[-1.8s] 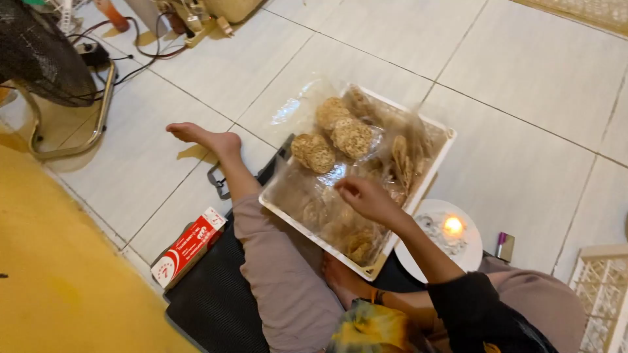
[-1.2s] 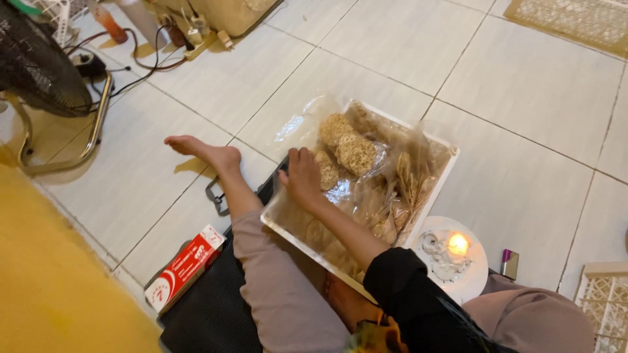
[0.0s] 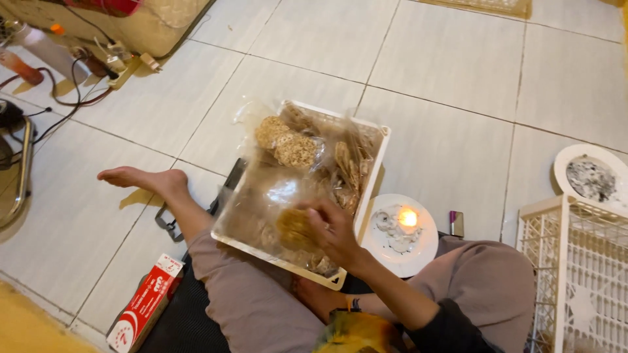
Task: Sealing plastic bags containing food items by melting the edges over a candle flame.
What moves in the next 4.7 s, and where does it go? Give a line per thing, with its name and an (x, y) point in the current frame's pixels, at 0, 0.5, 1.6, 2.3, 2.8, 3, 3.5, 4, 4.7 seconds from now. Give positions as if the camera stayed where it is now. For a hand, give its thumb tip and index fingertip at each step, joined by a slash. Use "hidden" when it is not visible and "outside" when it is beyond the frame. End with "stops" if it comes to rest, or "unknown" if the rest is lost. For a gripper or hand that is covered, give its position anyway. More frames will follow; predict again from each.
clear plastic bag with round cracker: (295, 227) (391, 261) (425, 270) (430, 273) (427, 284) (429, 284) (441, 270) (446, 269) (448, 270)
left hand: (148, 190)/(112, 177) (123, 158)/(114, 184) (150, 140)/(126, 187) (324, 300)/(317, 297) (403, 269)/(400, 257) (411, 264)/(412, 267) (416, 246)/(423, 246) (418, 241)/(419, 234) (413, 249)/(412, 239)
right hand: (310, 208)/(298, 208) (411, 241)/(409, 251) (445, 255)/(439, 264) (451, 256)/(445, 267) (447, 265)/(444, 271) (450, 267)/(448, 260) (458, 255)/(449, 249) (481, 249)/(495, 227) (466, 267)/(467, 246)

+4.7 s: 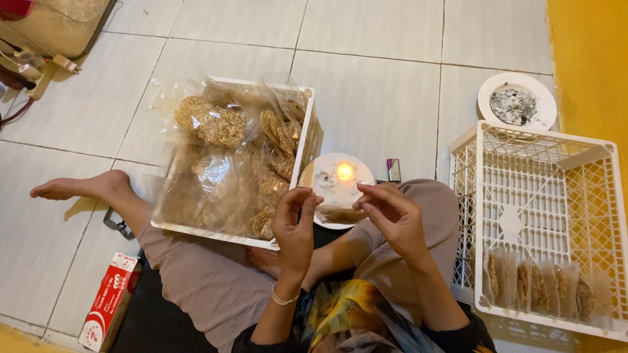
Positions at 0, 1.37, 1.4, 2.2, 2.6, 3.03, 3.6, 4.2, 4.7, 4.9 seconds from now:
clear plastic bag with round cracker: (339, 211) (348, 212) (349, 212) (356, 214) (352, 207) (347, 208) (350, 215) (350, 221) (350, 229) (351, 233)
left hand: (312, 198)/(310, 190) (315, 196)/(315, 192) (320, 198)/(322, 192) (353, 207)/(350, 210) (347, 197)/(349, 205) (341, 193)/(344, 203) (351, 206)/(346, 203) (349, 213)/(347, 215) (345, 220)/(340, 223) (345, 223)/(340, 225)
right hand: (363, 205)/(359, 186) (366, 200)/(362, 201) (364, 200)/(360, 201) (360, 203)/(357, 203) (385, 183)/(360, 187) (368, 193)/(355, 186) (354, 204)/(350, 201) (356, 215)/(351, 208) (355, 217)/(349, 216) (358, 216)/(353, 214)

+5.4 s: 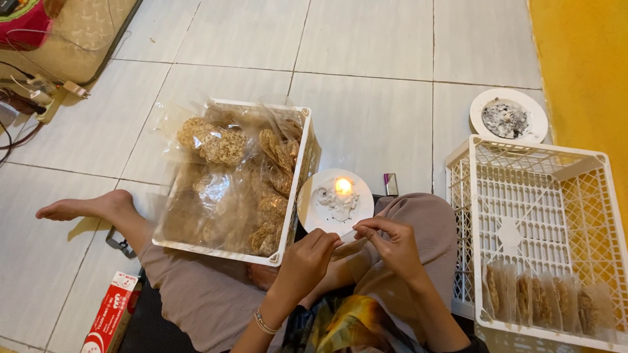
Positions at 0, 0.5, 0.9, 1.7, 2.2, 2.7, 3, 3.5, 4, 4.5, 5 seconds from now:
clear plastic bag with round cracker: (347, 244) (343, 245) (337, 250) (308, 246) (297, 250) (320, 250) (324, 257) (323, 259) (321, 261) (332, 254) (320, 252)
left hand: (337, 243)/(334, 244) (328, 247)/(326, 248) (317, 251)/(314, 254) (283, 252)/(283, 255) (271, 252)/(270, 243) (314, 245)/(315, 243) (318, 251)/(319, 253) (309, 258)/(312, 259) (306, 259)/(310, 263) (316, 255)/(317, 257) (296, 256)/(300, 259)
right hand: (358, 229)/(354, 227) (359, 229)/(355, 227) (355, 231)/(351, 231) (324, 229)/(319, 230) (311, 240)/(305, 239) (322, 240)/(317, 244) (325, 245)/(322, 247) (327, 247)/(324, 247) (326, 246)/(321, 246) (346, 235)/(342, 234) (338, 231)/(333, 230)

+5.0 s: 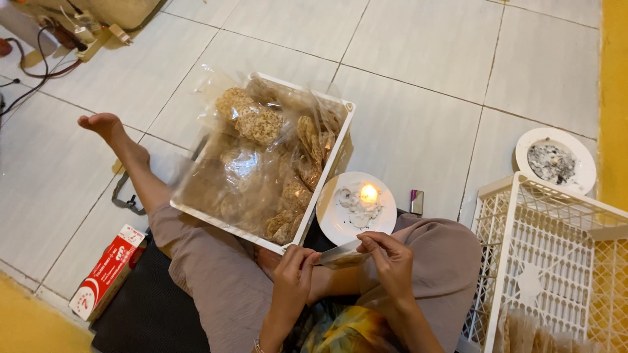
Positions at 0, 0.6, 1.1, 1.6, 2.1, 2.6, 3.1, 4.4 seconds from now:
clear plastic bag with round cracker: (341, 256) (327, 259) (328, 262) (328, 266) (322, 284) (317, 289) (319, 279) (372, 248)
left hand: (316, 254)/(318, 258) (306, 252)/(305, 242) (320, 259)/(322, 258) (321, 261)/(325, 263) (321, 260)/(321, 277) (317, 271)/(314, 284) (315, 267)/(314, 273) (367, 239)/(369, 238)
right hand: (364, 239)/(359, 236) (335, 245)/(330, 242) (330, 251)/(325, 253) (330, 254)/(325, 255) (327, 269)/(321, 263) (328, 279)/(316, 274) (326, 276)/(314, 271) (391, 234)/(382, 231)

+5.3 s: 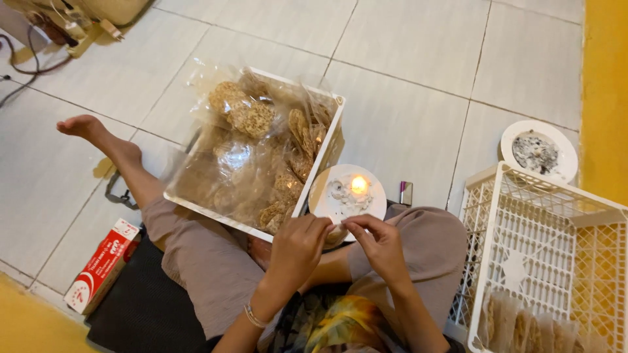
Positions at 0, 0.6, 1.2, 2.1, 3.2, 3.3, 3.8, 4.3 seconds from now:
clear plastic bag with round cracker: (336, 234) (328, 240) (315, 240) (313, 244) (321, 245) (321, 245) (325, 244) (314, 248)
left hand: (332, 225)/(328, 227) (321, 232)/(320, 236) (309, 235)/(309, 235) (308, 240)/(310, 240) (302, 248)/(305, 246) (303, 247)/(304, 247) (304, 249)/(300, 253) (295, 248)/(291, 243)
right hand: (347, 223)/(341, 222) (337, 230)/(331, 228) (323, 229)/(318, 229) (317, 234)/(312, 236) (339, 227)/(335, 228) (339, 228)/(336, 229) (343, 229)/(340, 230) (328, 234)/(325, 237)

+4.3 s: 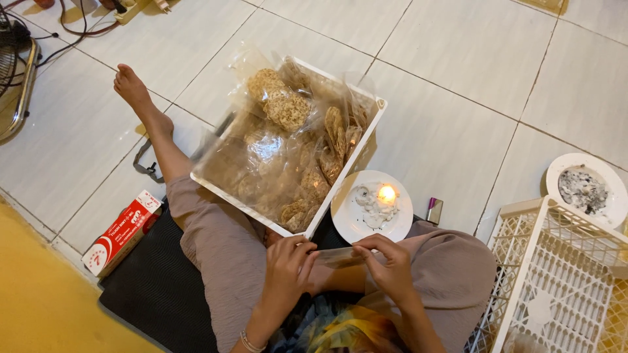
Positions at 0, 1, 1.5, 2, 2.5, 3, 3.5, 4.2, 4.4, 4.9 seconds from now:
clear plastic bag with round cracker: (339, 258) (326, 262) (327, 265) (331, 265) (331, 263) (337, 265) (345, 263) (344, 260) (345, 261) (342, 264)
left hand: (318, 255)/(315, 248) (317, 261)/(321, 263) (319, 259)/(323, 262) (324, 260)/(328, 260) (325, 259)/(329, 258) (332, 261)/(335, 260) (333, 264)/(336, 264) (324, 252)/(326, 254) (322, 254)/(323, 256) (316, 257)/(312, 263)
right hand: (356, 247)/(352, 249) (329, 244)/(321, 251) (328, 251)/(324, 257) (334, 251)/(329, 253) (335, 252)/(329, 252) (341, 255)/(335, 256) (360, 251)/(355, 249) (363, 241)/(359, 240) (365, 243)/(359, 241) (362, 248)/(358, 246)

